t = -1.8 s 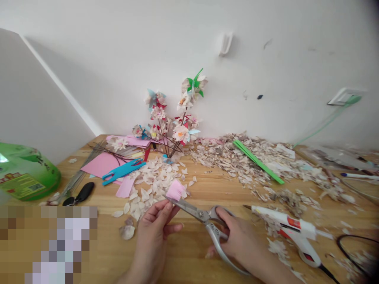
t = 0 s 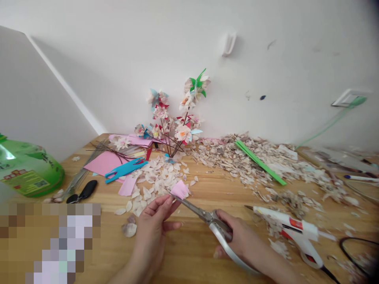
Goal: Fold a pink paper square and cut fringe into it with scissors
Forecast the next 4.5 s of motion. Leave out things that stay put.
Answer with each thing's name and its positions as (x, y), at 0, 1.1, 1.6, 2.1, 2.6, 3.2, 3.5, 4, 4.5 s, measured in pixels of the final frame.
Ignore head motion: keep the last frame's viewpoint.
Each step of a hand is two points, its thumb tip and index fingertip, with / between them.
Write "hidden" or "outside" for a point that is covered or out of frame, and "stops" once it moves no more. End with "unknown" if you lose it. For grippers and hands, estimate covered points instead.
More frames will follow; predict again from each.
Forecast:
silver scissors: (210, 218) (209, 216) (209, 216) (209, 216) (208, 216) (209, 216) (210, 217) (213, 208) (220, 198)
small folded pink paper: (179, 190) (178, 190) (178, 190) (179, 190) (177, 189) (176, 189) (177, 188) (165, 181) (176, 188)
left hand: (174, 199)/(172, 196) (173, 203)/(172, 199) (172, 202)/(172, 198) (172, 202)/(171, 199) (171, 203)/(170, 199) (171, 203)/(170, 198) (172, 202)/(171, 197) (160, 193)/(160, 189) (171, 195)/(168, 194)
right hand: (212, 253)/(216, 230) (211, 249)/(212, 222) (211, 255)/(217, 225) (212, 256)/(215, 222) (212, 246)/(213, 222) (210, 252)/(215, 225) (211, 250)/(215, 226) (214, 229)/(218, 217) (225, 214)/(224, 211)

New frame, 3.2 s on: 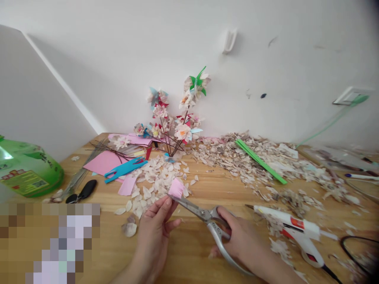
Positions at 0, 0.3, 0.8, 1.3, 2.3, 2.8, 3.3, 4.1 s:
silver scissors: (209, 215) (210, 216) (213, 207) (219, 197) (212, 171) (213, 176) stops
small folded pink paper: (176, 189) (177, 188) (165, 181) (176, 187) (188, 200) (191, 211) (193, 217) (195, 220)
left hand: (171, 202)/(170, 198) (172, 201)/(171, 196) (160, 193)/(160, 188) (171, 194)/(168, 193) (181, 203)/(178, 202) (186, 210)/(177, 198) (188, 217)/(182, 203) (190, 219)/(185, 207)
right hand: (211, 251)/(216, 224) (211, 249)/(215, 226) (214, 229)/(218, 217) (226, 213)/(225, 210) (219, 177)/(219, 172) (218, 177)/(215, 168) (208, 225)/(197, 216) (210, 217)/(198, 214)

